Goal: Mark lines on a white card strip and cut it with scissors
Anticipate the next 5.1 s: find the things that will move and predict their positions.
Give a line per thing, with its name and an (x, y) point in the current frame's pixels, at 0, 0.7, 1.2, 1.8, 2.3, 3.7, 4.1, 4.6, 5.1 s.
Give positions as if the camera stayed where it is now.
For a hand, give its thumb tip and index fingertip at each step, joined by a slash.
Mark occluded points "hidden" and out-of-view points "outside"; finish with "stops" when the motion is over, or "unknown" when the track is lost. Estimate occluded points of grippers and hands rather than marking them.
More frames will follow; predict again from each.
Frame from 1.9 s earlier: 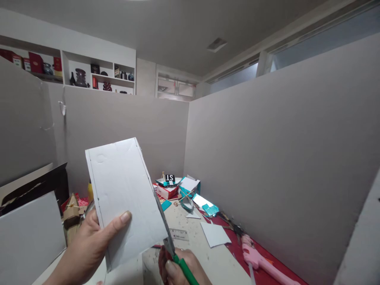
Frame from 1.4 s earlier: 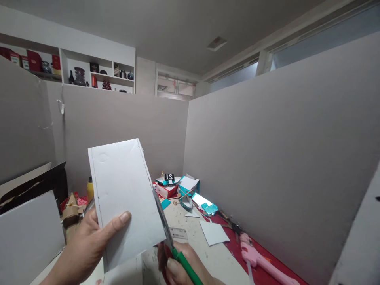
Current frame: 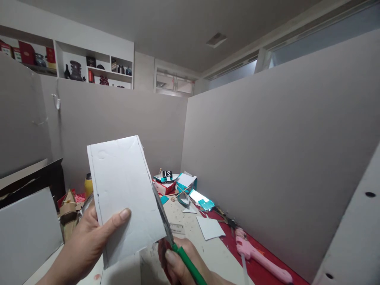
white card strip: (124, 199) (125, 199) (126, 199) (126, 200) (122, 205) (127, 212) (128, 213) (131, 215) (125, 225)
large green and red scissors: (169, 239) (169, 239) (170, 239) (170, 240) (167, 248) (174, 248) (174, 249) (176, 247) (169, 250)
left hand: (130, 209)/(130, 195) (130, 209)/(130, 196) (132, 209)/(134, 201) (132, 209)/(133, 204) (125, 204)/(116, 187) (133, 209)/(129, 196) (135, 210)/(131, 199) (137, 211)/(135, 200) (122, 203)/(118, 186)
right hand: (166, 251)/(164, 268) (167, 253)/(165, 271) (167, 251)/(171, 272) (166, 252)/(169, 273) (165, 265)/(173, 278) (162, 262)/(164, 273) (161, 260)/(164, 276) outside/(164, 277) (150, 266)/(161, 278)

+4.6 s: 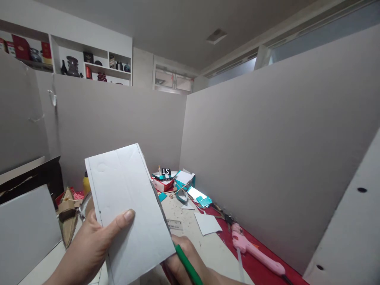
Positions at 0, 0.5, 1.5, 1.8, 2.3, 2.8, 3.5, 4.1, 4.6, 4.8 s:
white card strip: (129, 212) (123, 221) (129, 223) (129, 223) (134, 226) (134, 227) (138, 230) (138, 231) (134, 238) (136, 239)
large green and red scissors: (174, 242) (167, 245) (175, 245) (174, 245) (174, 241) (174, 242) (175, 241) (175, 243) (176, 250) (177, 249)
left hand: (135, 208)/(133, 197) (120, 200)/(116, 184) (127, 205)/(121, 187) (128, 207)/(125, 190) (131, 209)/(130, 192) (133, 209)/(131, 192) (134, 212)/(137, 202) (134, 213)/(137, 199) (128, 207)/(127, 190) (130, 209)/(129, 193)
right hand: (157, 279)/(162, 271) (148, 261)/(159, 272) (154, 270)/(164, 265) (155, 270)/(159, 263) (159, 266)/(157, 257) (157, 266)/(165, 262) (153, 261)/(155, 260) (155, 269)/(157, 263) (156, 259)/(156, 262) (154, 259)/(155, 260)

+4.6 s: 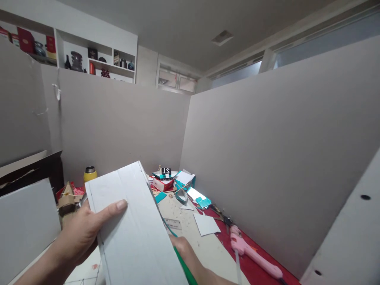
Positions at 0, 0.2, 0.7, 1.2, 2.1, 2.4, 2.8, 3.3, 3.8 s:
white card strip: (134, 233) (136, 234) (138, 235) (137, 236) (137, 239) (139, 242) (137, 242) (137, 243) (133, 245)
large green and red scissors: (175, 248) (176, 246) (177, 245) (175, 247) (174, 244) (172, 237) (170, 236) (169, 234) (164, 237)
thin teal card offcut: (169, 229) (169, 229) (170, 228) (170, 228) (172, 224) (175, 226) (175, 225) (175, 225) (175, 229)
left hand: (130, 202)/(129, 186) (132, 204)/(130, 189) (131, 204)/(130, 190) (131, 206)/(130, 192) (133, 209)/(136, 200) (135, 209)/(137, 199) (132, 212)/(133, 199) (133, 212)/(135, 197) (109, 187)/(118, 179)
right hand: (155, 255)/(155, 259) (153, 255)/(154, 256) (155, 255)/(163, 261) (154, 249)/(152, 260) (154, 247)/(149, 255) (151, 247)/(148, 251) unknown

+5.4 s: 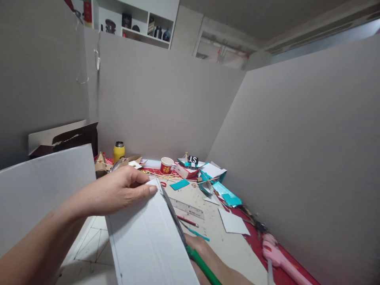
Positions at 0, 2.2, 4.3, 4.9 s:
white card strip: (150, 245) (157, 246) (176, 243) (179, 223)
large green and red scissors: (183, 239) hidden (217, 208) (253, 203)
thin teal card offcut: (195, 233) (201, 235) (133, 234) (133, 234)
left hand: (159, 186)/(134, 194) (163, 189)/(141, 196) (163, 168)/(166, 170) (186, 207)/(186, 207)

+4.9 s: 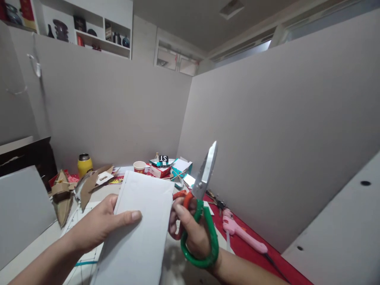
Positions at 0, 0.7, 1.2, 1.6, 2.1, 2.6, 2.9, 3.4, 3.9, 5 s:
white card strip: (138, 234) (126, 237) (143, 191) (143, 182) (150, 233) (143, 237) (149, 253) (131, 262) (136, 257) (141, 254)
large green and red scissors: (197, 194) (192, 185) (212, 185) (211, 185) (210, 184) (193, 198) (179, 214) (170, 208) (172, 231) (172, 239)
left hand: (142, 215)/(147, 214) (117, 182)/(130, 194) (157, 219)/(160, 229) (144, 201)/(146, 208) (141, 215)/(137, 189) (137, 199)/(139, 187) (130, 200)/(140, 188) (132, 220)/(132, 230) (129, 211)/(130, 216) (137, 212)/(136, 214)
right hand: (175, 204)/(172, 216) (174, 199)/(175, 205) (185, 192)/(185, 194) unknown

